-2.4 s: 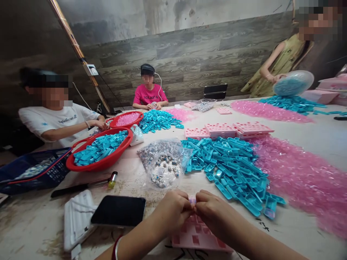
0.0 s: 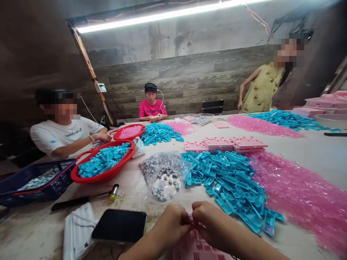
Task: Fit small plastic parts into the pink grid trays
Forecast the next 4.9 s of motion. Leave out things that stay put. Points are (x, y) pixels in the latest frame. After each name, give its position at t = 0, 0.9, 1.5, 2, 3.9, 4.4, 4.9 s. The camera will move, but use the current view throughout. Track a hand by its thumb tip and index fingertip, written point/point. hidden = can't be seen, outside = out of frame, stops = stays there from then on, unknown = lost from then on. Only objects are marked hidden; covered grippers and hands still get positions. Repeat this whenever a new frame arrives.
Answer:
pink plastic grid tray: (197, 248) (197, 248) (197, 248) outside (203, 251) stops
left hand: (192, 228)/(194, 233) (193, 225)/(197, 237) (187, 222)/(196, 209) (195, 234)/(204, 223) (171, 195)/(176, 195) (169, 191)/(176, 189) (189, 222)/(205, 216)
right hand: (200, 225)/(198, 233) (200, 225)/(198, 231) (199, 215)/(194, 208) (201, 247)/(202, 235) (290, 206)/(274, 193) unknown

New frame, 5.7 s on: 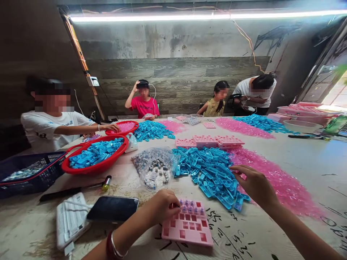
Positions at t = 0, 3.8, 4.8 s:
left hand: (177, 210)/(181, 212) (171, 190)/(178, 186) (172, 208)/(171, 204)
right hand: (235, 171)/(229, 169) (196, 195)/(189, 192) (191, 207)/(188, 206)

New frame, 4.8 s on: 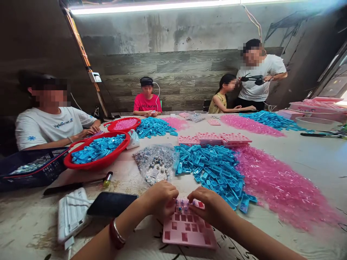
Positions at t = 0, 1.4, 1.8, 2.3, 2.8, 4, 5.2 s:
pink plastic grid tray: (188, 225) (188, 225) (188, 225) (188, 225) (188, 225) hidden (186, 211)
left hand: (173, 206)/(172, 203) (182, 210)/(181, 201) (183, 209)/(179, 205) (183, 210)/(176, 211) (184, 206)/(176, 213) (182, 212)/(179, 203) (185, 224)/(187, 210)
right hand: (192, 206)/(189, 205) (184, 208)/(181, 212) (181, 205)/(181, 212) (184, 207)/(186, 215) (185, 208)/(184, 209) (187, 211)/(185, 215) (190, 220)/(189, 214)

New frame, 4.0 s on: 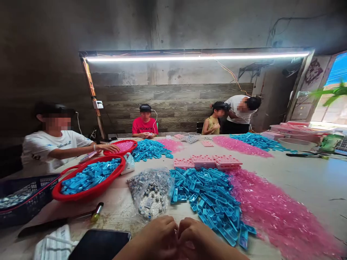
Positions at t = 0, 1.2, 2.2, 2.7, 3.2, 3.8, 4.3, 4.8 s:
pink plastic grid tray: hidden (184, 251) (179, 251) (177, 252) stops
left hand: (179, 253)/(176, 241) outside/(185, 250) outside/(188, 243) outside/(183, 242) outside/(182, 242) outside/(182, 243) stops
right hand: (184, 251)/(183, 256) outside/(187, 255) outside/(181, 259) outside outside/(180, 256) outside/(184, 257) outside/(184, 259) outside

